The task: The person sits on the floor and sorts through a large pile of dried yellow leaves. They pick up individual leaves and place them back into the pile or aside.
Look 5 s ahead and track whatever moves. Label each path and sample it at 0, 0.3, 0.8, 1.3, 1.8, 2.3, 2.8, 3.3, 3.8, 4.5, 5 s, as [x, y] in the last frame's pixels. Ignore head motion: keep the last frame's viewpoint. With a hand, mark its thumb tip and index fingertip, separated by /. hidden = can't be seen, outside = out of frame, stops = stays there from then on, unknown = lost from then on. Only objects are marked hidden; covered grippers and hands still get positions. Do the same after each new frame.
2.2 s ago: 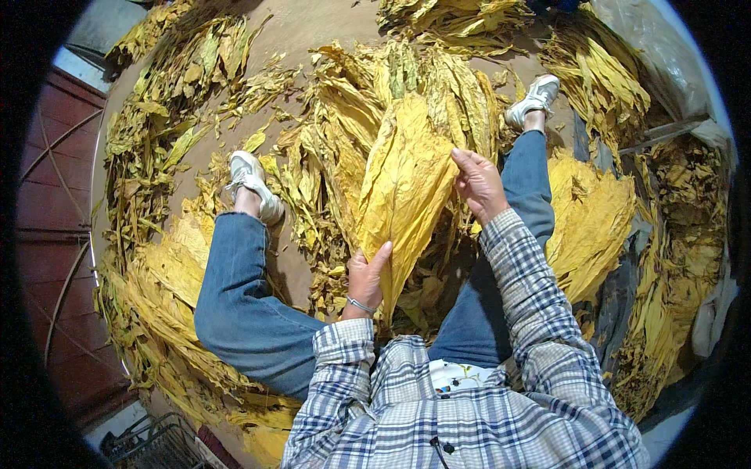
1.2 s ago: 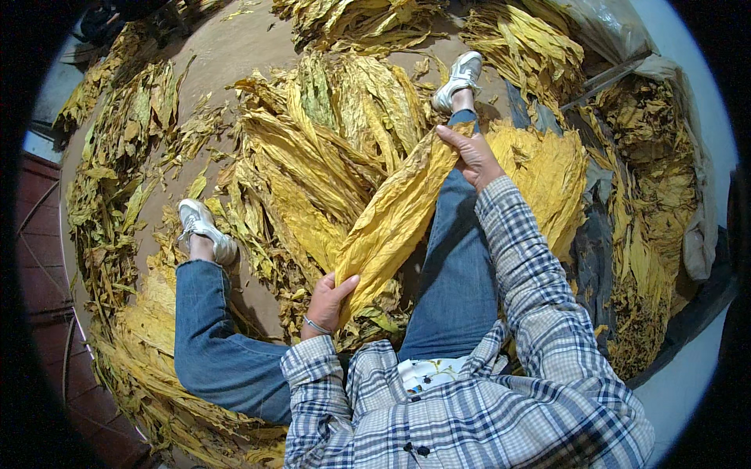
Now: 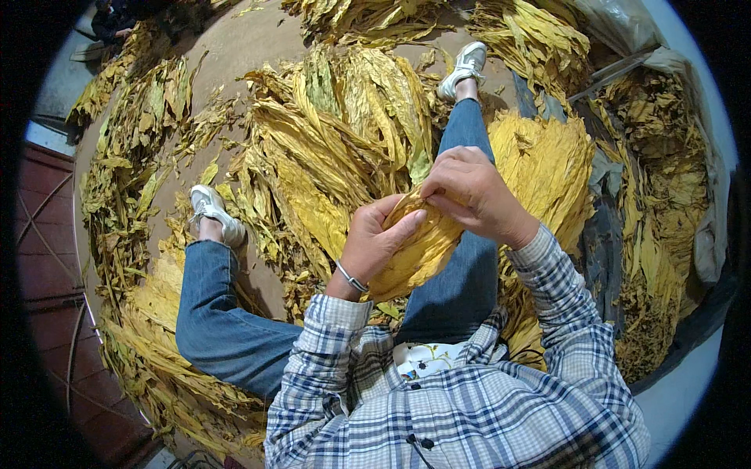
broad yellow leaf with brown tip: [420, 244] [419, 245] [422, 234] [412, 247] [407, 258] [402, 248] [399, 261] [398, 234] [403, 240] [358, 191] [335, 223]
left hand: [420, 213]/[425, 205] [411, 207]/[421, 205] [395, 217]/[406, 215] [387, 231]/[396, 222] [387, 234]/[396, 223] [379, 231]/[391, 229] [381, 237]/[391, 235] [374, 233]/[384, 222] [390, 261]/[396, 249] [351, 235]/[350, 220] [300, 204]/[311, 196]
right hand: [433, 201]/[437, 192] [431, 188]/[432, 182] [510, 115]/[512, 107] [436, 170]/[429, 168] [418, 216]/[414, 202] [530, 110]/[521, 102] [413, 181]/[416, 175] [438, 154]/[428, 161] [442, 133]/[432, 136] [383, 155]/[372, 153] [374, 246]/[369, 247]

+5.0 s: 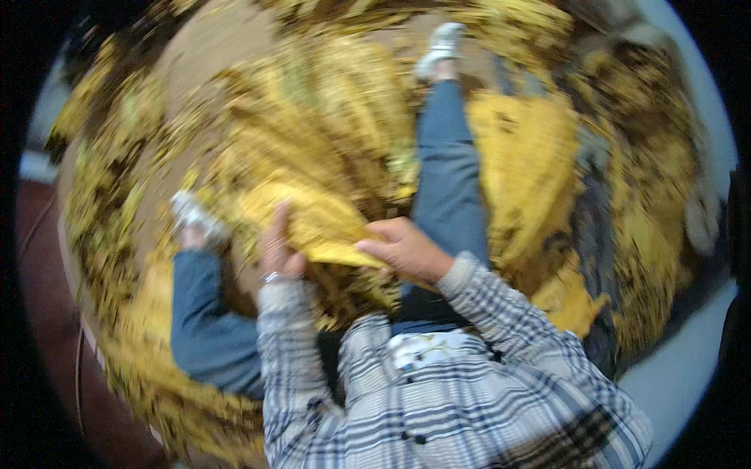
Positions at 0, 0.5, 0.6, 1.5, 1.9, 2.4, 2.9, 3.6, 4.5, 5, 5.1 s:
broad yellow leaf with brown tip: [315, 223] [557, 149] [554, 159] [624, 143] [549, 158] hidden hidden hidden hidden hidden hidden
bright yellow leaf: [292, 216] [292, 216] [292, 216] [292, 216] [292, 216] [292, 216] [297, 205] [279, 255] [289, 226] hidden hidden
narrow brownish-yellow leaf: hidden hidden hidden hidden hidden hidden hidden [371, 166] [354, 193] [345, 198] [348, 208]
left hand: [276, 207]/[287, 197] [308, 247]/[311, 240] [316, 254]/[318, 248] [477, 284]/[483, 291] [429, 279]/[436, 282] [360, 268]/[360, 261] [313, 232]/[314, 227] [277, 251]/[272, 244] [305, 234]/[309, 230] [364, 215]/[368, 204] [365, 217]/[375, 209]
right hand: [358, 243]/[353, 244] [557, 199]/[553, 201] [548, 207]/[553, 209] [605, 194]/[601, 194] [541, 215]/[554, 214] [426, 215]/[429, 218] [321, 231]/[328, 229] [365, 138]/[363, 145] [352, 106]/[349, 115] [329, 146]/[323, 146] [323, 200]/[321, 185]

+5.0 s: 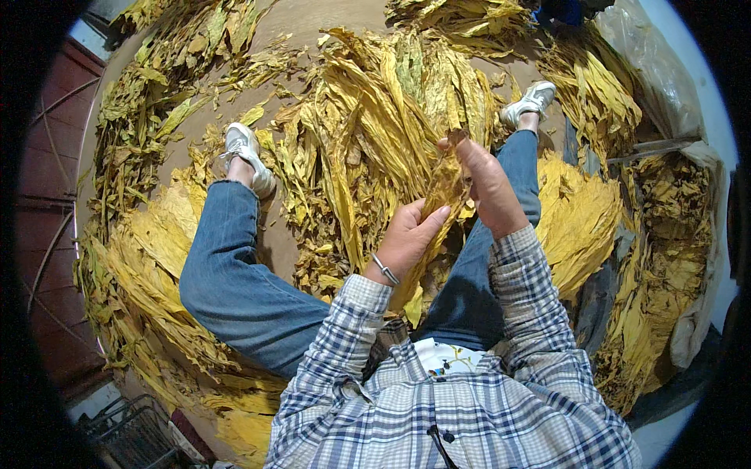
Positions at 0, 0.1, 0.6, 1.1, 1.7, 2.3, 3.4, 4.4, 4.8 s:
bright yellow leaf: hidden hidden hidden hidden [359, 207] [363, 217] [371, 234] [619, 224] [598, 240]
narrow brownish-yellow leaf: [441, 193] [441, 203] [376, 246] [351, 210] [285, 212] hidden hidden [311, 226] [321, 215]
left hand: [448, 215]/[451, 208] [451, 217]/[458, 214] [337, 191]/[349, 191] [360, 214]/[376, 211] [297, 218]/[309, 213] [352, 220]/[354, 212] [338, 199]/[341, 197] [298, 198]/[313, 197] [322, 212]/[336, 207]
right hand: [457, 144]/[443, 141] [430, 186]/[426, 173] [419, 233]/[447, 200] [380, 239]/[371, 248] [370, 197]/[367, 189] [399, 214]/[396, 217] [398, 255]/[397, 256] [609, 261]/[605, 256] [578, 264]/[584, 278]

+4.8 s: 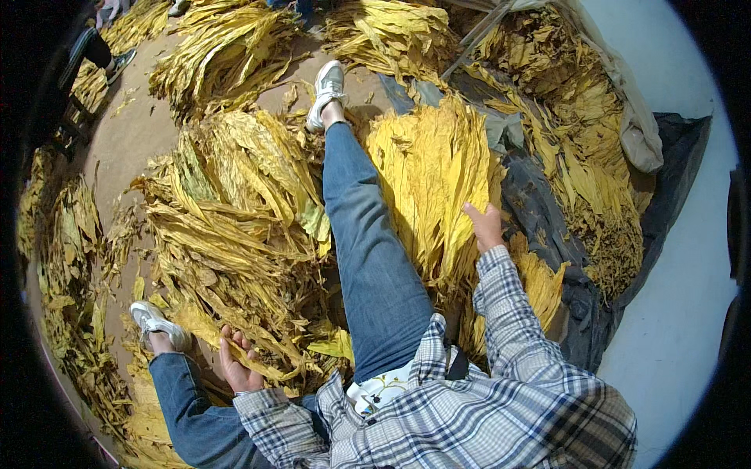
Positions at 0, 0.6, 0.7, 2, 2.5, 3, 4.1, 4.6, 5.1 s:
narrow brownish-yellow leaf: [221, 340] [224, 336] [224, 332] [226, 332] [225, 326] [226, 328] hidden hidden [240, 317]
long folded yellow leaf: hidden hidden hidden [240, 268] [239, 257] [231, 261] [245, 292] [255, 293] [247, 283]
left hand: [219, 338]/[226, 326] [231, 340]/[229, 329] [232, 336]/[234, 327] [234, 333]/[238, 331] [240, 330]/[243, 328] [237, 326]/[245, 320] [270, 316]/[273, 307] [265, 316]/[267, 316] [265, 317]/[270, 313]
right hand: [467, 202]/[488, 204] [412, 192]/[425, 167] [301, 235]/[299, 219] [293, 240]/[286, 206] [265, 281]/[275, 274] [276, 280]/[274, 280] [282, 306]/[282, 309] [291, 302]/[292, 301] [286, 319]/[278, 310]

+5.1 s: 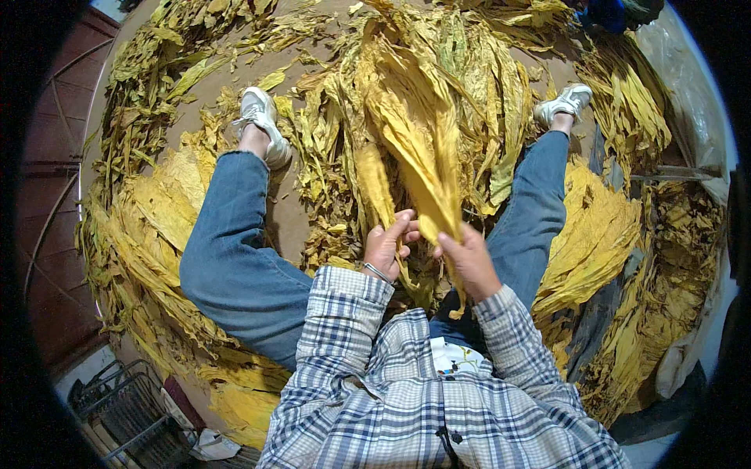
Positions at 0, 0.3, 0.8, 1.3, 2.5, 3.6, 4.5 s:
long folded yellow leaf: [428, 176] [418, 152] [427, 167] [366, 221] [435, 244] [414, 223] [421, 230]
left hand: [407, 214]/[408, 213] [394, 209]/[404, 207] [384, 205]/[361, 200] [356, 185]/[368, 190] [423, 230]/[420, 228] [432, 221]/[434, 208] [426, 215]/[422, 202]
right hand: [439, 236]/[433, 221] [448, 240]/[444, 239] [470, 226]/[452, 226] [416, 285]/[398, 296] [590, 265]/[607, 258] [575, 277]/[588, 268] [460, 267]/[444, 275]

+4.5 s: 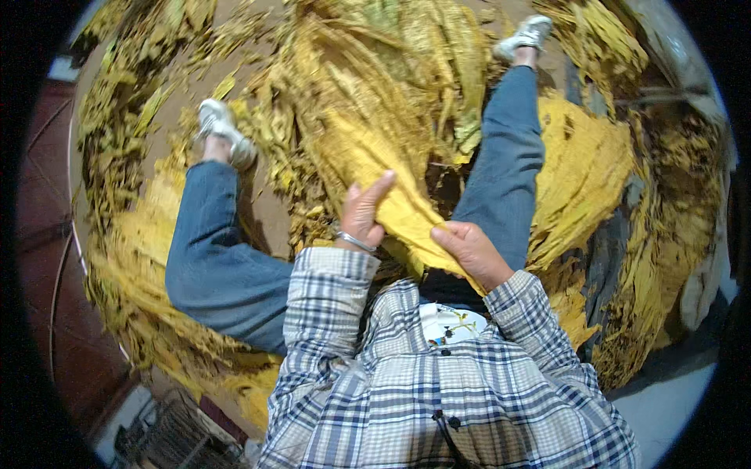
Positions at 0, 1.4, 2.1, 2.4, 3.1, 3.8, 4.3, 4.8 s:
long folded yellow leaf: [393, 199] [553, 141] hidden hidden hidden hidden hidden hidden
wrinkled pale yellow leaf: hidden hidden hidden [314, 113] [319, 135] [347, 86] [333, 127] [341, 125]
left hand: [388, 182]/[384, 171] [319, 187]/[324, 185] [330, 177]/[336, 175] [317, 188]/[318, 182] [325, 169]/[333, 166] [335, 173]/[333, 167] [330, 161]/[344, 160] [313, 169]/[333, 170]
right hand: [434, 230]/[421, 241] [517, 169]/[552, 164] [425, 154]/[436, 139] [342, 163]/[339, 132] [350, 169]/[355, 159] [357, 160]/[369, 155] [360, 170]/[353, 174] [366, 160]/[362, 165]

